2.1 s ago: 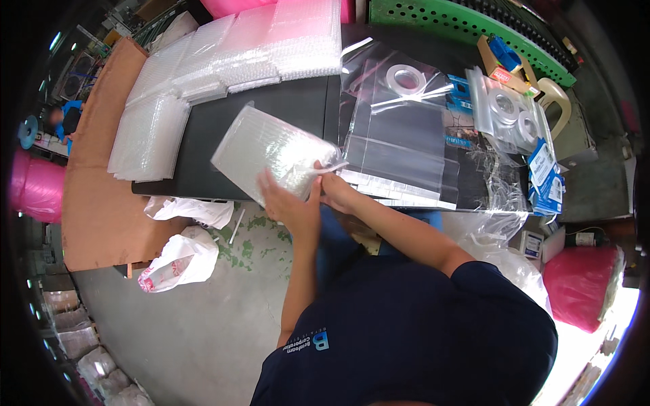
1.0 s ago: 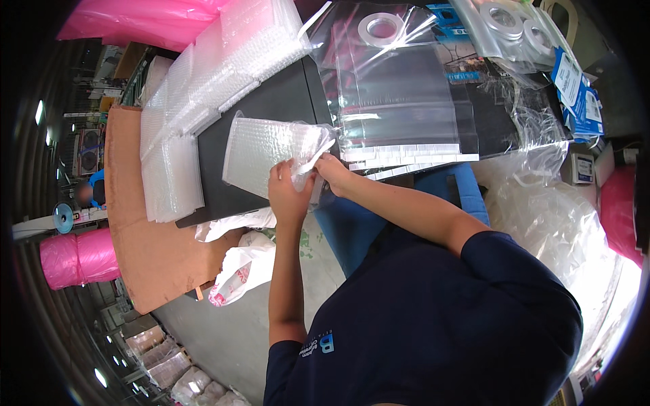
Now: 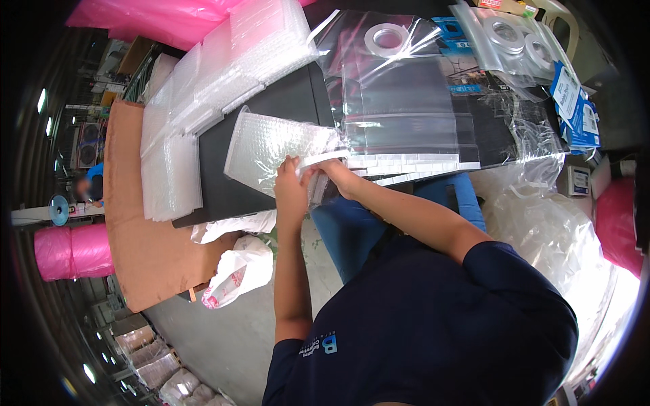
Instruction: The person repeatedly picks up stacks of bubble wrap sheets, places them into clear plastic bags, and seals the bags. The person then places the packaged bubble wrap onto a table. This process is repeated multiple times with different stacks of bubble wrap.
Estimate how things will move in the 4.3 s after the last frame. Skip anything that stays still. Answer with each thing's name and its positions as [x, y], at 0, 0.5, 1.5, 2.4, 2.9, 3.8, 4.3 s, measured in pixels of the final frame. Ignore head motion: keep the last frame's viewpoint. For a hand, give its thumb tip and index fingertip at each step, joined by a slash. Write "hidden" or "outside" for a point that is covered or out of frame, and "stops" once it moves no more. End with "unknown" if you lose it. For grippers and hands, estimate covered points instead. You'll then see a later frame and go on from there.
blue and white label card: hidden hidden [564, 89] [387, 107] [407, 131] stops
bunch of blue and white label cards: [566, 93] [566, 93] [575, 90] [398, 106] [414, 125] [540, 66] [565, 97]
left hand: [307, 170]/[297, 160] [328, 180]/[329, 170] [309, 161]/[284, 140] [392, 125]/[366, 120] [385, 133]/[386, 128] [395, 137]/[391, 128] [397, 142]/[396, 136]
right hand: [313, 164]/[307, 163] [324, 155]/[312, 159] [545, 97]/[552, 91] [427, 150]/[422, 148] [438, 172]/[421, 164] [552, 75]/[551, 80] [556, 91]/[569, 93]

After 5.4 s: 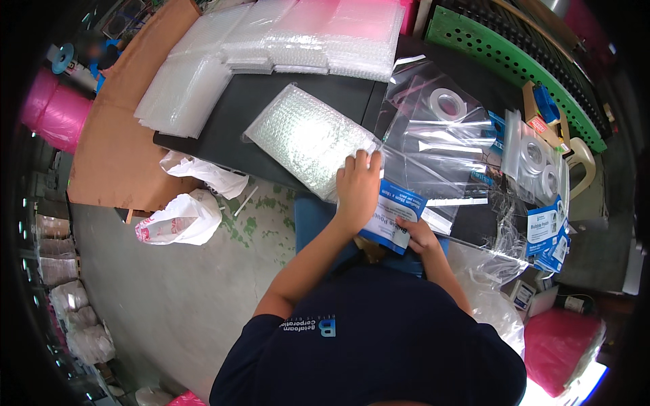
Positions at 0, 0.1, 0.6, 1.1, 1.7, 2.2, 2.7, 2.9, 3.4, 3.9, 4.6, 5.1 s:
clear bag of bubble wrap sheets: [313, 142] [312, 142] [314, 144] [315, 150] [312, 146] [311, 148] [312, 148] [314, 148] [310, 147] [271, 103] [280, 137] [278, 148]
blue and white label card: [391, 215] [392, 217] [392, 183] [343, 163] [318, 147] [314, 145] [309, 143] [309, 141] [308, 134] hidden hidden hidden
white adhesive liner strip: hidden hidden hidden hidden hidden hidden hidden hidden hidden hidden [358, 141] [347, 169]
left hand: [376, 173]/[377, 162] [380, 162]/[381, 152] [380, 184]/[381, 175] [386, 192]/[386, 178] [394, 189]/[393, 172] [393, 185]/[390, 179] [392, 190]/[390, 183] [401, 180]/[395, 168] [331, 144]/[322, 125] [288, 151]/[264, 137] [343, 195]/[348, 195] [309, 217]/[307, 213]
right hand: [396, 218]/[393, 209] [400, 221]/[397, 211] [403, 201]/[399, 192] [376, 182]/[371, 172] [354, 174]/[350, 155] [342, 189]/[328, 172] [339, 185]/[324, 169] [345, 189]/[332, 169] [392, 137]/[399, 131] [285, 132]/[281, 105] [356, 192]/[344, 186] [315, 214]/[309, 209]

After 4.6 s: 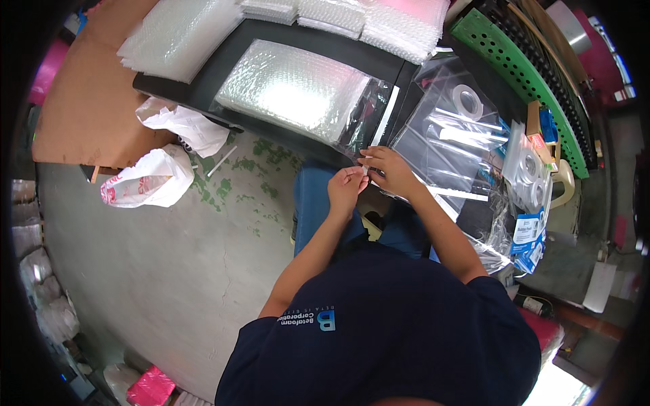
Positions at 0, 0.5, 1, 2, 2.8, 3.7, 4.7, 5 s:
clear bag of bubble wrap sheets: [300, 93] [298, 106] [296, 105] [297, 110] [300, 112] stops
white adhesive liner strip: [386, 117] [373, 144] [370, 146] [373, 156] [370, 163] [374, 164] [555, 266] [583, 288]
left hand: [359, 169]/[362, 170] [322, 189]/[316, 183] [315, 192]/[297, 189] [323, 195]/[305, 198] [325, 197]/[311, 203] [328, 199]/[316, 206] [319, 203]/[308, 206] [311, 202]/[294, 197]
right hand: [374, 169]/[363, 161] [330, 187]/[324, 180] [322, 194]/[317, 187] [327, 187]/[328, 190] [341, 178]/[339, 179] [349, 179]/[345, 183] [548, 139]/[546, 150] [567, 306]/[566, 309]

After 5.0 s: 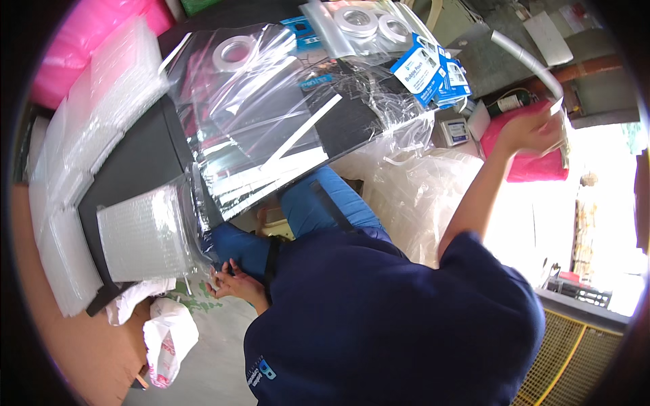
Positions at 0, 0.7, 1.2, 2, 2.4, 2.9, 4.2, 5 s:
clear bag of bubble wrap sheets: [150, 235] [153, 235] [152, 238] [132, 241] [132, 242] [156, 229] [501, 55] hidden
left hand: [220, 271]/[211, 278] [215, 287]/[207, 261] [223, 260]/[218, 261] [167, 292]/[169, 284] [167, 297]/[173, 289] [183, 281]/[194, 277] [304, 212]/[280, 172] [245, 238]/[234, 226]
right hand: [534, 98]/[536, 100] [397, 136]/[403, 124] [248, 137]/[223, 133] [192, 206]/[193, 208] [164, 204]/[175, 209] [197, 187]/[204, 195] [511, 82]/[497, 82] [220, 183]/[205, 166]

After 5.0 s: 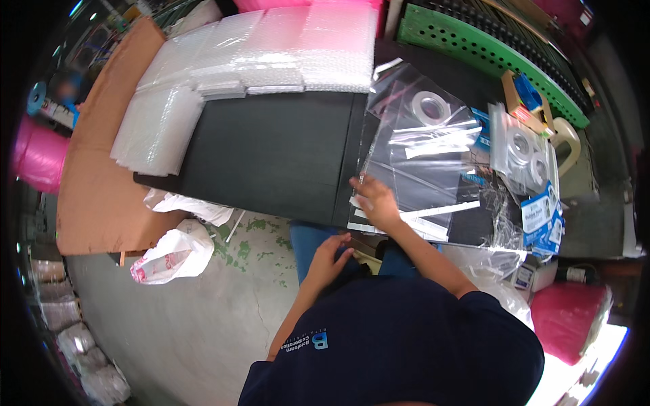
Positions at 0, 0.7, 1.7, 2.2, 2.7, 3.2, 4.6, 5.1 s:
empty clear plastic bag: [391, 137] [389, 131] [366, 155] [352, 161] stops
stack of bubble wrap sheets: [156, 130] [156, 130] [156, 130] [156, 130] [159, 129] [142, 129] [268, 163] [275, 164]
left hand: [351, 251]/[349, 236] [391, 111]/[392, 105] [342, 151]/[349, 145] [302, 130]/[299, 126] [137, 150]/[149, 159] [132, 158]/[138, 157] [288, 218]/[255, 215] [294, 218]/[266, 214]
right hand: [361, 196]/[361, 175] [420, 183]/[433, 165] [389, 242]/[389, 239] [383, 193]/[384, 170] [387, 198]/[385, 173] [387, 198]/[385, 173] [296, 200]/[259, 192] [299, 204]/[280, 203]

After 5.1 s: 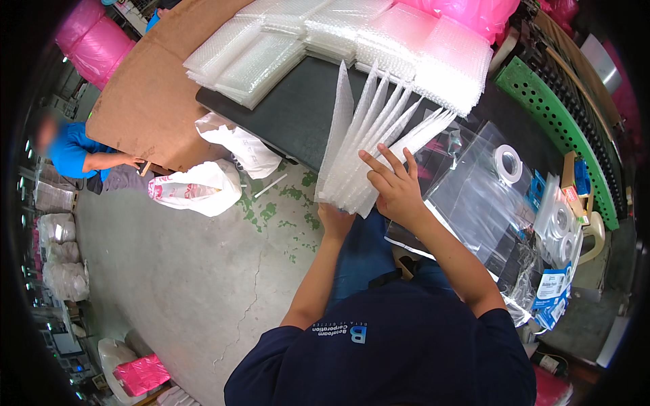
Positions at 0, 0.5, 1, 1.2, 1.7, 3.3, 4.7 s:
stack of bubble wrap sheets: [368, 142] [377, 140] [375, 139] [372, 143] [369, 139] [356, 134] [553, 234]
left hand: [356, 200]/[332, 184] [358, 200]/[331, 183] [369, 197]/[322, 173] [367, 197]/[321, 172] [359, 191]/[326, 169] [322, 182]/[293, 161] [516, 248]/[548, 196]
right hand: [383, 187]/[369, 178] [379, 178]/[354, 160] [361, 165]/[333, 153] [370, 157]/[328, 149] [358, 166]/[328, 145] [462, 96]/[439, 88] [561, 266]/[589, 235]

